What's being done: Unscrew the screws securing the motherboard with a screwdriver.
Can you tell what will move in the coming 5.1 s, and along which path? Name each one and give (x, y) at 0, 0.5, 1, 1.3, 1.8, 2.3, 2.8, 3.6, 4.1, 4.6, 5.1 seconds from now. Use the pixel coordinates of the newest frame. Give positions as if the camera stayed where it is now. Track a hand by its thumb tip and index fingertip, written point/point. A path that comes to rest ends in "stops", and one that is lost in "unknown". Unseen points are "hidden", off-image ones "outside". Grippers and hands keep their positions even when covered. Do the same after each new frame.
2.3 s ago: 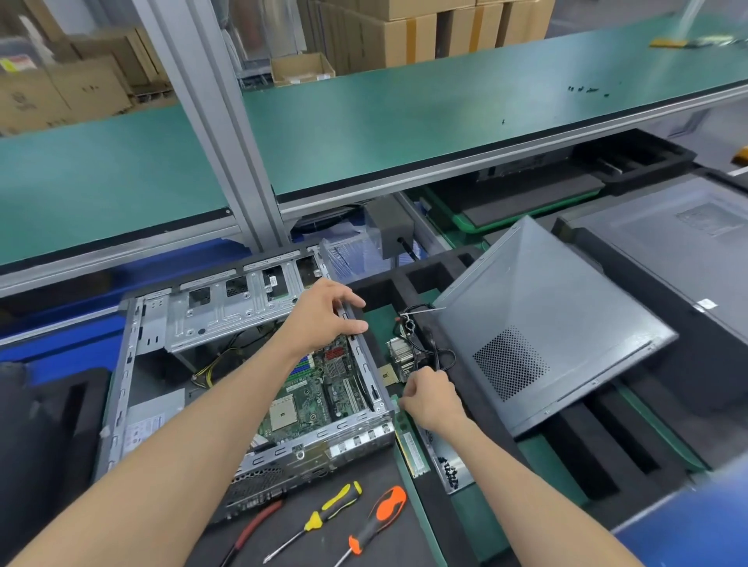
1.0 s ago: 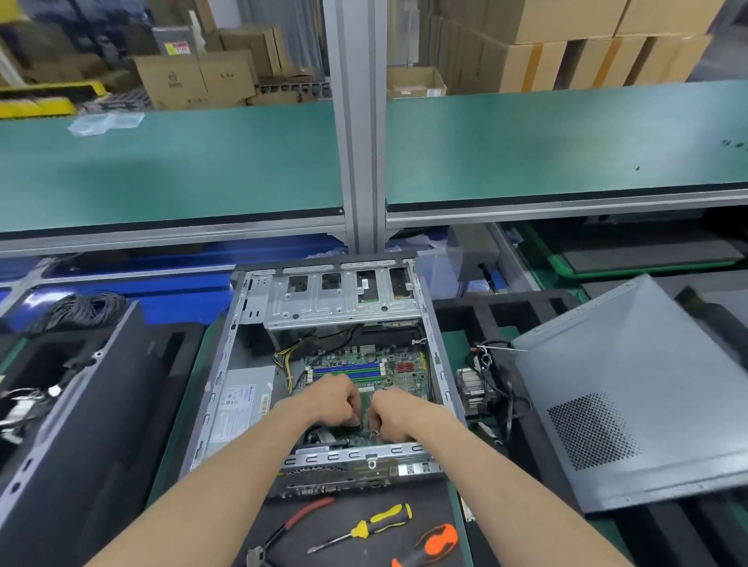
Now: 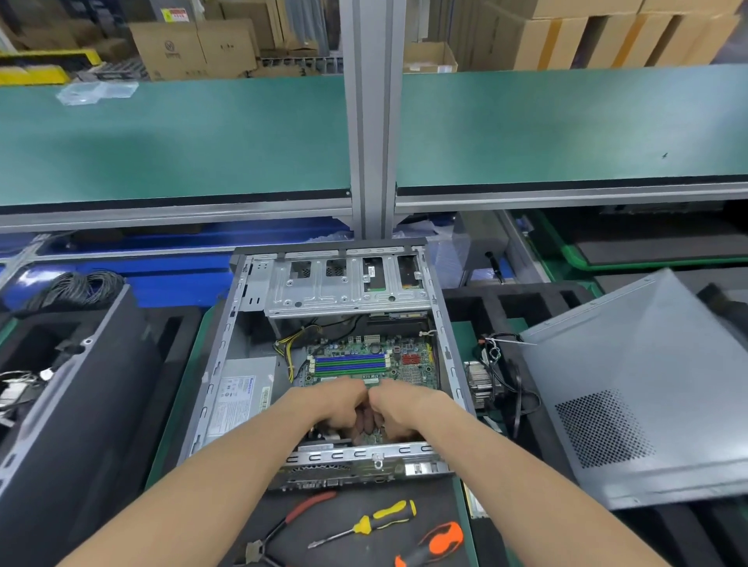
left hand: (348, 425)/(363, 428) (349, 425)/(356, 425) (356, 437)/(361, 427) (360, 444)/(368, 419) (359, 443)/(359, 429) (365, 444)/(370, 417) (356, 409)/(360, 412) (343, 357)/(348, 345) (314, 340)/(318, 335) (313, 323)/(306, 329) (313, 337)/(321, 327)
right hand: (391, 419)/(382, 421) (391, 423)/(390, 425) (391, 422)/(387, 424) (386, 423)/(384, 424) (389, 422)/(388, 425) (383, 415)/(382, 421) (381, 409)/(383, 403) (394, 392)/(384, 352) stops

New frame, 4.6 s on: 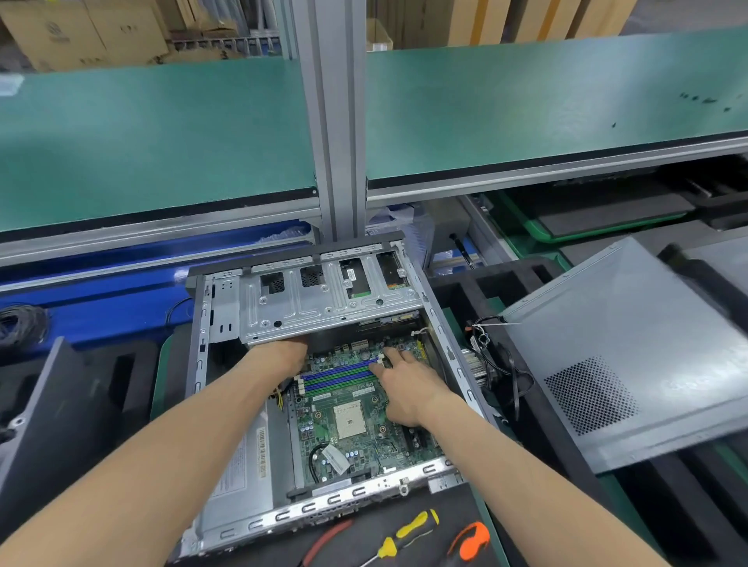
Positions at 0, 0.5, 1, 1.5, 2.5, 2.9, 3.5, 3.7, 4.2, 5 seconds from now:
left hand: (295, 340)/(288, 346) (297, 354)/(303, 341) (294, 360)/(292, 363) (380, 337)/(366, 343) (394, 336)/(397, 354) (391, 338)/(394, 354) (379, 332)/(378, 338) (389, 331)/(393, 346) (424, 340)/(411, 363) (421, 337)/(414, 350)
right hand: (394, 403)/(375, 360) (396, 400)/(376, 359) (393, 404)/(373, 357) (378, 417)/(373, 357) (383, 416)/(378, 373) (385, 417)/(378, 370) (382, 418)/(371, 356) (381, 418)/(372, 359) (386, 418)/(383, 379) (389, 416)/(384, 380)

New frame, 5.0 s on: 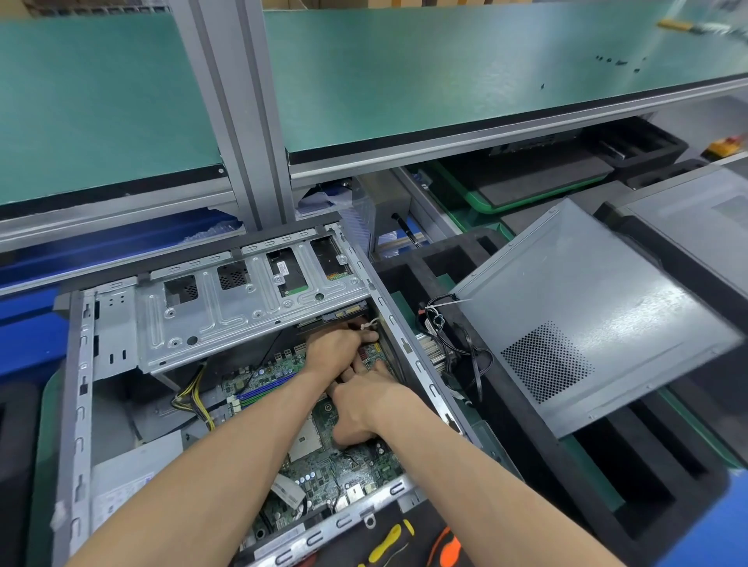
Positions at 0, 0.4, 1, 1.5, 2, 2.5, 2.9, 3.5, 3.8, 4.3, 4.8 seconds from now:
left hand: (373, 329)/(367, 344) (372, 327)/(369, 351) (372, 327)/(369, 347) (361, 329)/(373, 338) (364, 327)/(373, 341) (366, 329)/(363, 351) (365, 328)/(364, 349) (354, 331)/(365, 345) (354, 326)/(355, 343) (326, 339)/(316, 336) (348, 336)/(345, 348)
right hand: (346, 426)/(338, 384) (345, 427)/(344, 391) (346, 426)/(350, 397) (346, 427)/(351, 397) (349, 422)/(353, 398) (347, 423)/(354, 400) (347, 424)/(353, 401) (343, 424)/(352, 400) (340, 427)/(352, 400) (343, 424)/(320, 361) (339, 421)/(338, 383)

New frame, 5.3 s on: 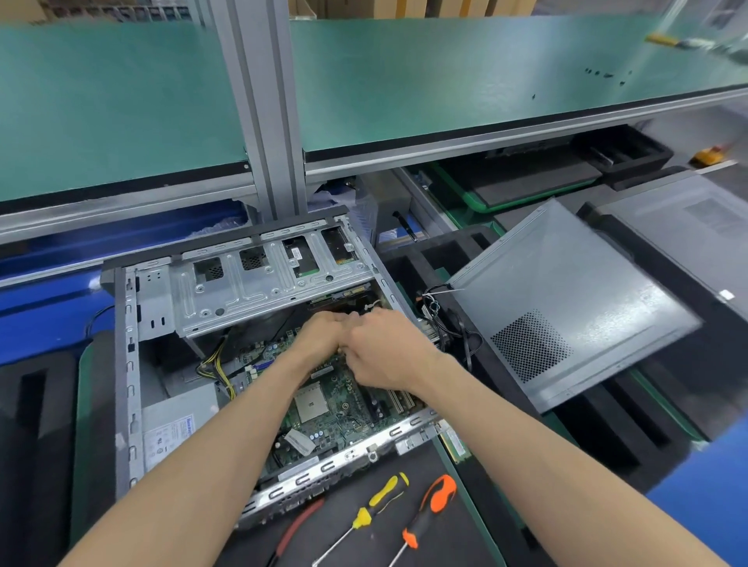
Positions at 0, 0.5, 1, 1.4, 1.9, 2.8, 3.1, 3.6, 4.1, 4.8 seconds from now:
black cable with orange connector: hidden (396, 350) (406, 366) (404, 366) (406, 367) (404, 364) (400, 353) (386, 333) (354, 342) (336, 333)
left hand: (357, 319)/(365, 333) (398, 395)/(404, 383) (422, 402)/(392, 395) (420, 403)/(400, 397) (419, 402)/(402, 398) (419, 403)/(405, 395) (418, 394)/(407, 387) (398, 364)/(390, 368) (313, 353)/(308, 358) (304, 342)/(293, 321)
right hand: (350, 343)/(350, 348) (383, 304)/(388, 300) (382, 305)/(390, 306) (381, 305)/(389, 305) (381, 305)/(390, 305) (381, 305)/(391, 307) (382, 305)/(391, 306) (380, 303)/(391, 308) (379, 318)/(390, 294) (385, 319)/(393, 280)

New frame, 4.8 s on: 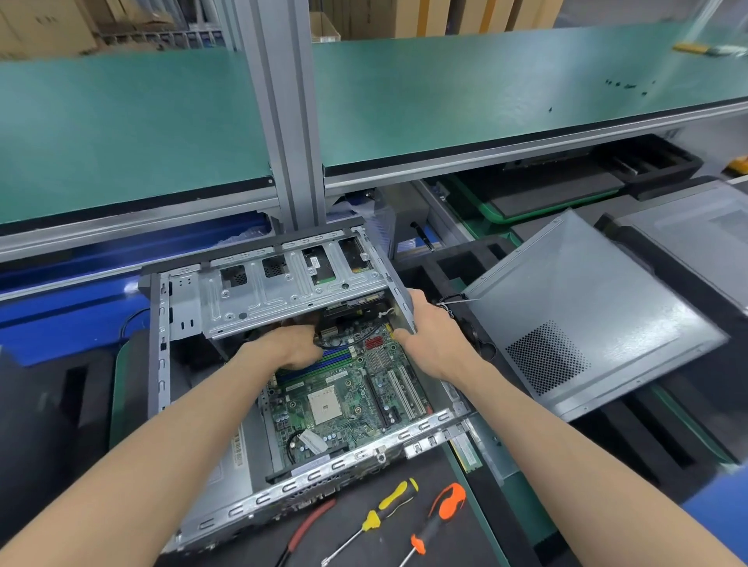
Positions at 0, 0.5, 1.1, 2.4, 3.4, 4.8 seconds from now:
long orange-handled screwdriver: (420, 542) (420, 542) (420, 542) (420, 542) (404, 558) (334, 269)
black cable with orange connector: (351, 339) (347, 324) (339, 338) (358, 381) (362, 380) hidden
left hand: (319, 347)/(310, 326) (318, 325)/(310, 339) (290, 351)/(287, 356) (322, 403)/(309, 441) (316, 411)/(308, 442) (309, 365)/(328, 381)
right hand: (397, 326)/(405, 289) (390, 339)/(382, 300) (387, 345)/(379, 316) (394, 370)/(392, 364) (406, 554)/(403, 549) (331, 331)/(335, 305)

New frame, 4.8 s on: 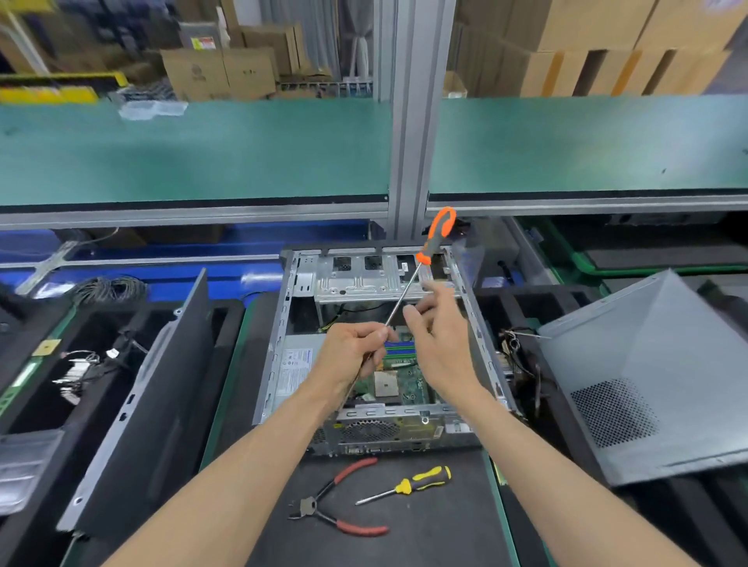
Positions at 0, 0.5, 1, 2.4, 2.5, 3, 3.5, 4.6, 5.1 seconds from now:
long orange-handled screwdriver: (421, 262) (413, 225) (423, 257) (359, 272) (358, 273) (353, 276) (352, 277) (339, 272) (342, 268)
left hand: (386, 328)/(397, 341) (357, 307)/(361, 302) (331, 327)/(328, 335) (348, 338)/(351, 335) (347, 338)/(350, 334) (340, 337)/(336, 333) (341, 337)/(335, 331) (348, 336)/(352, 337) (343, 334)/(347, 338)
right hand: (408, 305)/(416, 288) (388, 269)/(387, 290) (400, 287)/(394, 300) (354, 302)/(356, 313) (354, 302)/(356, 312) (348, 303)/(349, 313) (346, 304)/(349, 315) (313, 238)/(324, 239) (331, 241)/(335, 242)

